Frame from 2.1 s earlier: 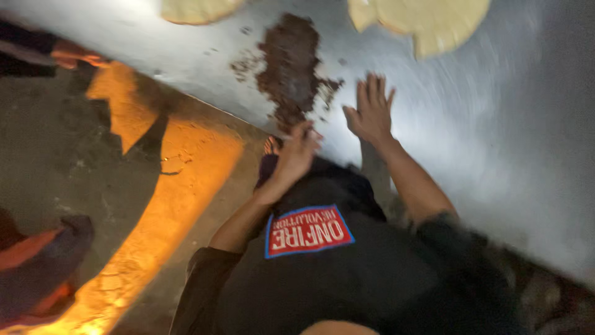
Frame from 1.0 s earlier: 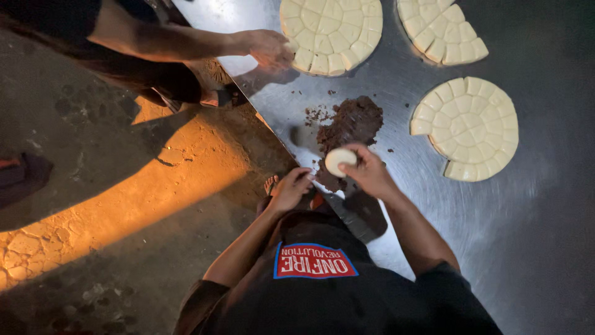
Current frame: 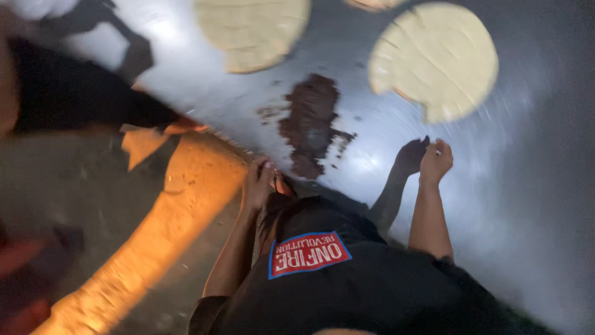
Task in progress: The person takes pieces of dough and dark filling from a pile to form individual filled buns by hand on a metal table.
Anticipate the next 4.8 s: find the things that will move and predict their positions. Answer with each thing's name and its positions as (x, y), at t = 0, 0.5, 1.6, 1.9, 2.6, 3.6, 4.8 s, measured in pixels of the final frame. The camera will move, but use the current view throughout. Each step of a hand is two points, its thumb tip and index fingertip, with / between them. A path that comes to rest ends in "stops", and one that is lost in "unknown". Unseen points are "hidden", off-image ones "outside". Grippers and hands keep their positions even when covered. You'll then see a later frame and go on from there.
pale dough piece: (435, 112) (427, 134) (338, 171) (291, 171) (307, 166) (327, 174) (347, 231)
pinch of dark filling: hidden hidden hidden hidden (335, 163) (327, 182) hidden
left hand: (269, 166)/(269, 159) (351, 188)/(352, 179) (309, 165)/(328, 166) (292, 170)/(298, 163) (296, 163)/(313, 158) (327, 178)/(345, 171) (335, 220)/(338, 218)
right hand: (432, 139)/(434, 137) (435, 141)/(432, 144) (336, 203)/(338, 192) (340, 161)/(337, 146) (343, 163)/(340, 157) (331, 203)/(332, 198) (357, 246)/(356, 233)

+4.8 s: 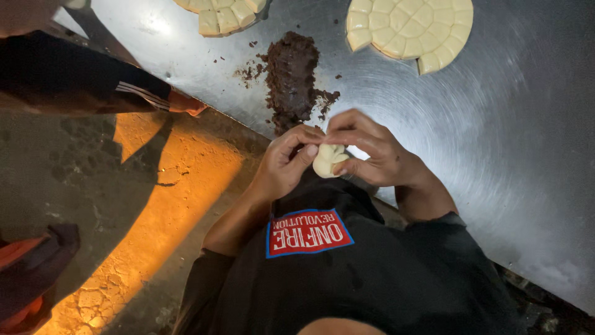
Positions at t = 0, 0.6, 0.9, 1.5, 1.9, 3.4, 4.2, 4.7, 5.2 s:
pale dough piece: (328, 160) (326, 149) (335, 136) (378, 134) (373, 138) hidden hidden hidden hidden
pale dough piece: (359, 38) (359, 38) (359, 38) hidden hidden (349, 10) (304, 90) (298, 98) (305, 57)
left hand: (310, 141)/(314, 141) (306, 100)/(330, 126) (336, 105)/(352, 126) (322, 138)/(324, 141) (308, 137)/(311, 134) (360, 21)/(352, 27) (293, 86)/(302, 85) (274, 92)/(289, 101) (273, 76)/(294, 73)
right hand: (336, 164)/(332, 146) (333, 155)/(331, 138) (349, 149)/(343, 134) (382, 101)/(401, 81) (366, 98)/(380, 77) (388, 110)/(386, 104) (318, 103)/(319, 95) (302, 102)/(305, 97) (303, 106)/(297, 89)

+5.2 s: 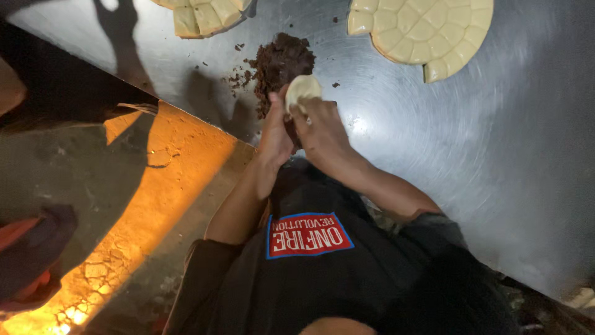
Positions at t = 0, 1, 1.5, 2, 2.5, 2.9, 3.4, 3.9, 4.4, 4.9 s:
pale dough piece: (303, 92) (274, 112) (297, 111) (309, 112) (312, 107) (324, 139) (323, 160) (337, 157) (372, 147) (364, 141)
pinch of dark filling: hidden (310, 104) (299, 113) (308, 112) hidden hidden hidden hidden hidden hidden
left hand: (268, 99)/(290, 93) (259, 110)/(274, 103) (289, 109)/(298, 101) (290, 113)/(314, 111) (326, 147)/(296, 99) (311, 137)/(310, 118) (303, 137)/(315, 140) (326, 104)/(339, 132) (349, 126)/(351, 136) (313, 140)/(315, 138)
right hand: (300, 136)/(293, 118) (318, 105)/(314, 97) (318, 105)/(319, 94) (311, 135)/(308, 126) (320, 131)/(323, 124) (335, 158)/(338, 138) (331, 160)/(341, 155) (342, 159)/(349, 145) (373, 148)/(372, 145) (348, 121)/(364, 98)

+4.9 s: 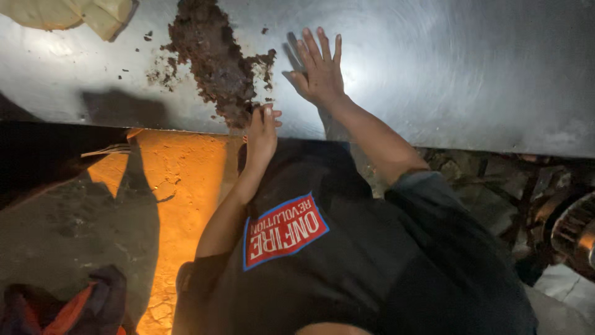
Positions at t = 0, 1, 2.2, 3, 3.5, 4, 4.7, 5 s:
pale dough piece: (316, 78) (296, 74) hidden hidden hidden hidden hidden hidden
pale dough piece: outside outside (270, 0) (201, 122) (187, 95) (175, 94) (197, 44) (208, 59)
left hand: (267, 104)/(271, 101) (219, 98)/(229, 87) (277, 15)/(272, 10) (179, 88)/(212, 97) (185, 93)/(194, 82) (172, 95)/(181, 83) (209, 44)/(217, 25) (212, 57)/(215, 37)
right hand: (290, 65)/(294, 32) (299, 68)/(289, 54) (330, 46)/(326, 24) (209, 97)/(219, 96) (232, 40)/(210, 15) outside (242, 72)/(221, 48) (240, 43)/(218, 25)

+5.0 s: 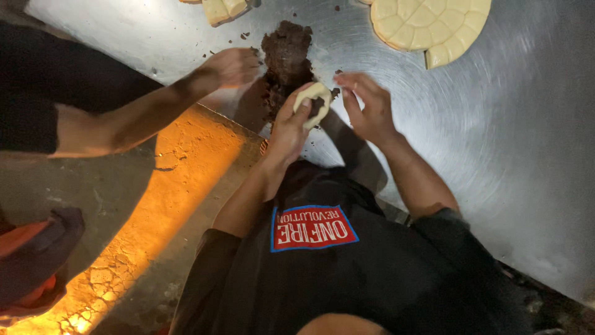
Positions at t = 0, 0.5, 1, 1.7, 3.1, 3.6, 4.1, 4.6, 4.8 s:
pale dough piece: (312, 103) (316, 100) (316, 98) (325, 141) (378, 136) (369, 132) (361, 127) (353, 123) hidden
left hand: (306, 99)/(315, 85) (303, 93)/(325, 90) (319, 110)/(303, 78) (316, 119)/(322, 115) (348, 116)/(348, 120) (318, 133)/(321, 132) (306, 134)/(315, 132) (275, 109)/(286, 107) (298, 95)/(304, 92)
right hand: (338, 101)/(329, 82) (313, 128)/(312, 116) (321, 109)/(332, 97) (333, 148)/(335, 133) (378, 136)/(376, 132) (339, 117)/(351, 93) (344, 109)/(358, 84) (356, 122)/(351, 112) (318, 73)/(319, 47)

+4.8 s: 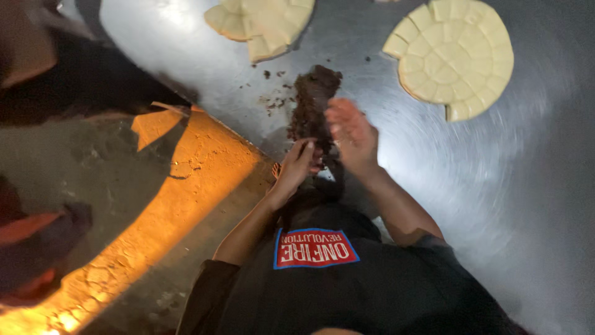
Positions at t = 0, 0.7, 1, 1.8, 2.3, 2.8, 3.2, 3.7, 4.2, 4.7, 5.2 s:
pale dough piece: (394, 47) (387, 35) (365, 115) (282, 195) (263, 156) (249, 160) (276, 147) (295, 150) (299, 155) (308, 170) (312, 190)
pinch of dark filling: hidden hidden hidden hidden hidden hidden (317, 131) (302, 143) (300, 141) hidden hidden
left hand: (311, 143)/(316, 139) (383, 42)/(371, 39) (347, 119)/(346, 109) (257, 148)/(275, 162) (259, 147)/(267, 142) (244, 152)/(254, 144) (265, 134)/(281, 128) (294, 138)/(304, 130) (283, 133)/(311, 134) (315, 165)/(304, 133) (304, 172)/(301, 147)
right hand: (332, 132)/(334, 110) (393, 177)/(393, 167) (376, 169)/(381, 153) (293, 175)/(299, 172) (312, 143)/(304, 124) (310, 111)/(308, 107) (323, 132)/(319, 124) (325, 135)/(322, 125) (302, 168)/(302, 160) (318, 163)/(332, 154) (329, 177)/(331, 160)

